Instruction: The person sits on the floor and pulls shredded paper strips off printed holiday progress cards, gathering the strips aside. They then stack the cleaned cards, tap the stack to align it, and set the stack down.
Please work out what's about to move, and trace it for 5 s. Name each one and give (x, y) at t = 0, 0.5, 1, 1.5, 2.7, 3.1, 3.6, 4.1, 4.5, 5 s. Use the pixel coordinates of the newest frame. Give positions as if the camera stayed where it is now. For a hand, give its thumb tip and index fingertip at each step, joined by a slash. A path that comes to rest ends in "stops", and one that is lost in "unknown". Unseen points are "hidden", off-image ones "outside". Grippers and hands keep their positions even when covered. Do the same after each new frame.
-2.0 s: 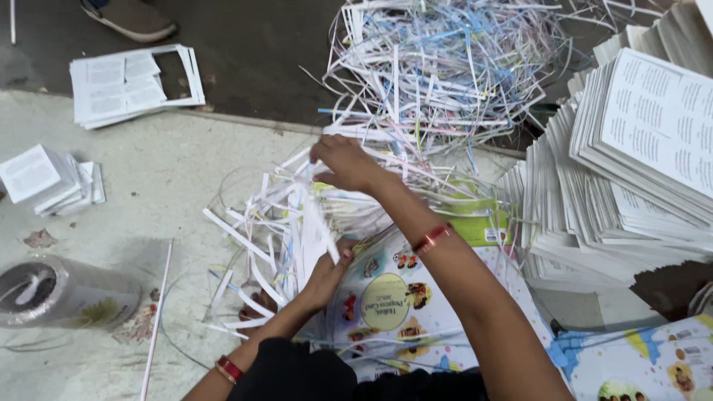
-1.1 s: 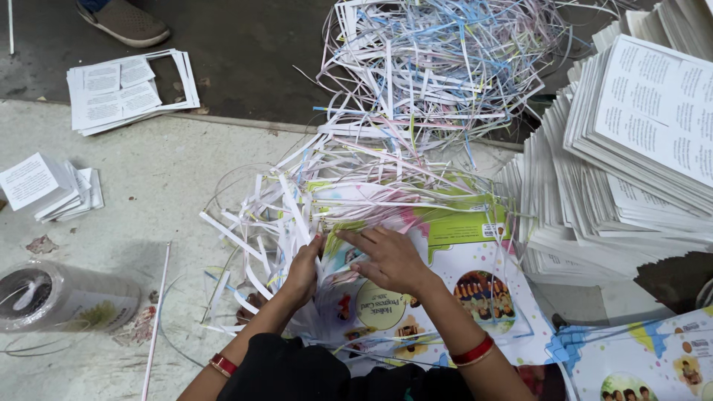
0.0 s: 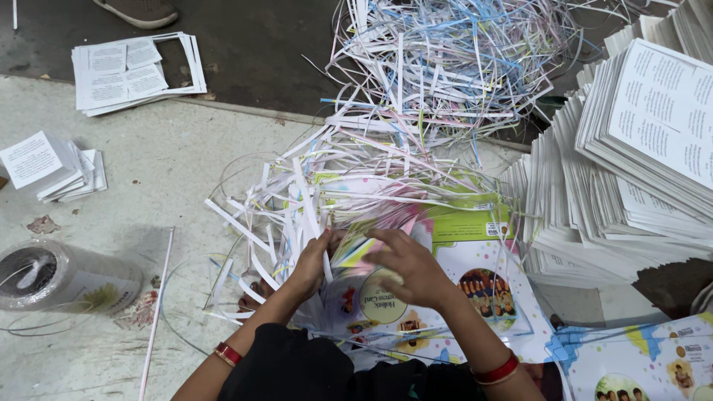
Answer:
left hand: (328, 229)/(353, 238) (326, 229)/(354, 237) (343, 240)/(353, 229) (330, 227)/(333, 244) (330, 225)/(336, 247) (330, 233)/(321, 214) (329, 228)/(333, 213) (326, 227)/(336, 219) (331, 230)/(342, 223) (333, 230)/(340, 222)
right hand: (377, 277)/(366, 253) (361, 278)/(352, 249) (364, 285)/(363, 259) (363, 258)/(367, 224) (372, 262)/(359, 230) (369, 258)/(355, 227) (369, 256)/(357, 230) (377, 242)/(369, 236) (378, 260)/(365, 243) (380, 256)/(382, 250)

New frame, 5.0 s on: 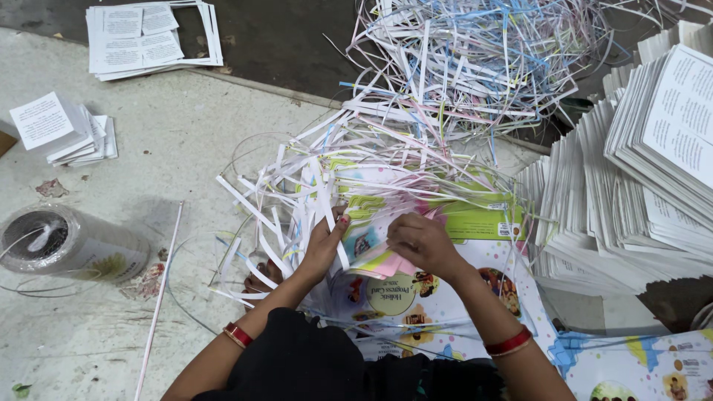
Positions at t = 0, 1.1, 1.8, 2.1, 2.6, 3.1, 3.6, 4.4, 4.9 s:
left hand: (345, 219)/(352, 211) (343, 216)/(356, 216) (340, 219)/(354, 217) (345, 221)/(355, 220) (346, 211)/(354, 219) (341, 206)/(355, 209) (344, 208)/(358, 212) (345, 208)/(360, 213) (351, 209)/(358, 227)
right hand: (392, 249)/(394, 243) (376, 244)/(377, 233) (384, 260)/(382, 255) (386, 253)/(388, 242) (390, 236)/(376, 216) (371, 242)/(372, 219) (369, 244)/(370, 232) (373, 239)/(379, 235) (369, 239)/(369, 233)

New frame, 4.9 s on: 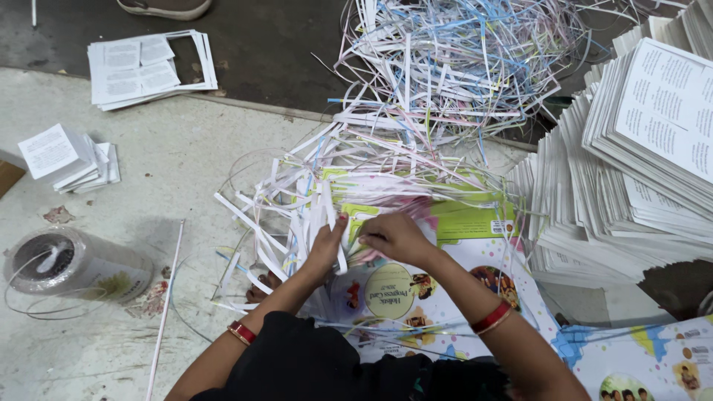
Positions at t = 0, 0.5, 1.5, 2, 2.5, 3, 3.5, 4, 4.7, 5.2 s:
bunch of white paper trim strips: (341, 197) (343, 198) (346, 203) (348, 199) (344, 196) (348, 189) (348, 181) (347, 187) stops
left hand: (344, 215)/(353, 232) (354, 225)/(351, 246) (367, 240)/(369, 228) (366, 230)/(358, 213) (350, 220)/(343, 208) (354, 217)/(348, 202) (363, 211)/(389, 226) (333, 200)/(368, 201) (341, 205)/(373, 207) (346, 207)/(372, 211)
right hand: (362, 241)/(363, 235) (364, 244)/(360, 232) (378, 222)/(371, 219) (375, 207)/(371, 200) (366, 219)/(372, 205) (360, 214)/(365, 203) (355, 174)/(353, 169) (388, 229)/(378, 199) (397, 249)/(397, 227) (395, 253)/(393, 224)

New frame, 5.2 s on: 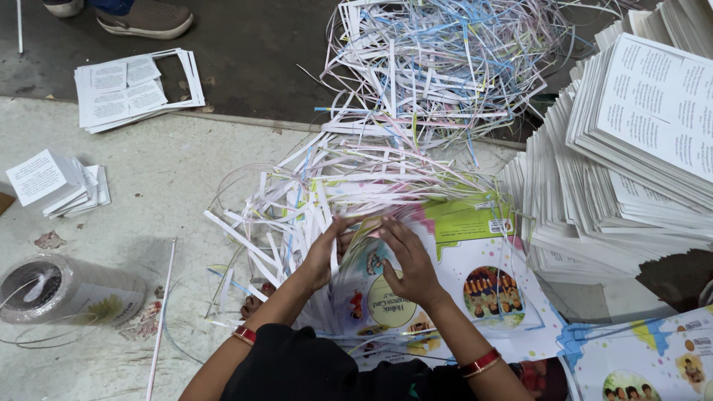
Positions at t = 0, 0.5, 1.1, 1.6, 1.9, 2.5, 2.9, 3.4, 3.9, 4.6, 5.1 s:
stack of colourful printed progress cards: (429, 278) (428, 280) (430, 279) (431, 276) (433, 278) (432, 278) (430, 279) (432, 288) (413, 262) (421, 278) (424, 278)
bunch of white paper trim strips: (339, 200) (339, 201) (339, 200) (343, 201) (340, 202) (339, 202) (334, 200) (345, 208) (342, 213) (361, 191) (361, 191)
left hand: (336, 216)/(363, 219) (354, 226)/(363, 224) (351, 223)/(361, 224) (364, 221)/(378, 228) (356, 219)/(368, 221) (353, 219)/(372, 221) (358, 228)/(375, 233) (350, 231)/(372, 243) (331, 223)/(326, 215) (277, 200)/(275, 154) (327, 221)/(316, 183)
right hand: (386, 261)/(382, 232) (386, 260)/(384, 240) (371, 242)/(365, 231) (377, 219)/(378, 212) (353, 208)/(354, 202) (363, 205)/(369, 205) (344, 191)/(347, 184) (394, 270)/(376, 240) (432, 282)/(421, 259) (362, 234)/(365, 216) (361, 235)/(366, 216)

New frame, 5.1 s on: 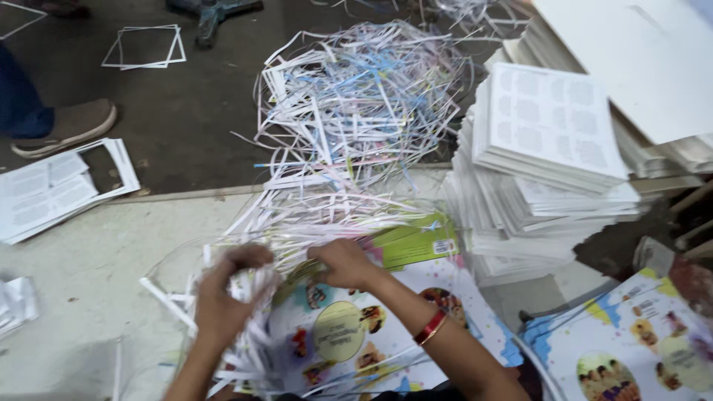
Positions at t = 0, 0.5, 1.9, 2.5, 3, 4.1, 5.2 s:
stack of colourful printed progress cards: (384, 309) (386, 322) (338, 316) (321, 348) (316, 355) (320, 334) (317, 344)
left hand: (274, 277)/(256, 243) (306, 318)/(303, 310) (353, 306)/(359, 262) (352, 347)/(351, 328) (328, 359)/(332, 338) (332, 314)/(345, 285) (332, 320)/(345, 290)
right hand: (315, 282)/(317, 262) (384, 270)/(380, 245) (391, 296)/(398, 274) (457, 323)/(479, 290) (467, 261)/(474, 263) (483, 319)/(482, 310) (460, 332)/(465, 331)

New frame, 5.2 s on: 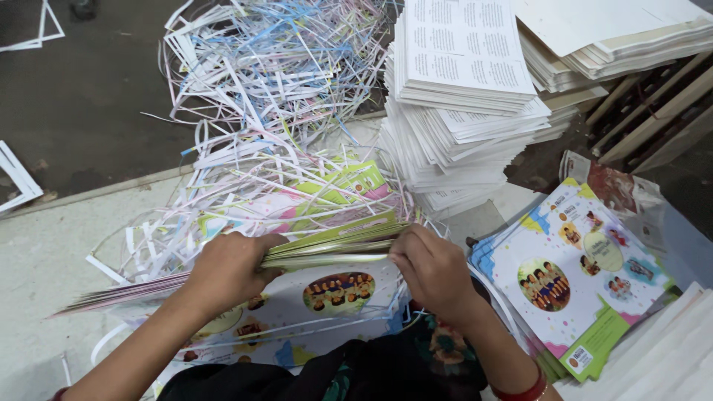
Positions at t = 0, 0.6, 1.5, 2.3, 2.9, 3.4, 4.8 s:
stack of colourful printed progress cards: (267, 301) (270, 308) (267, 304) (301, 285) (294, 277) (281, 273) (275, 245)
left hand: (279, 275)/(287, 244) (274, 299)/(297, 223) (274, 295)/(295, 237) outside (173, 264)/(155, 233) (193, 269)/(188, 260) (143, 250)/(20, 220)
right hand: (395, 257)/(400, 255) (395, 146)/(400, 145) (389, 280)/(387, 245) (420, 255)/(425, 246) (412, 241)/(413, 227) (367, 241)/(369, 228) (373, 222)/(379, 201)

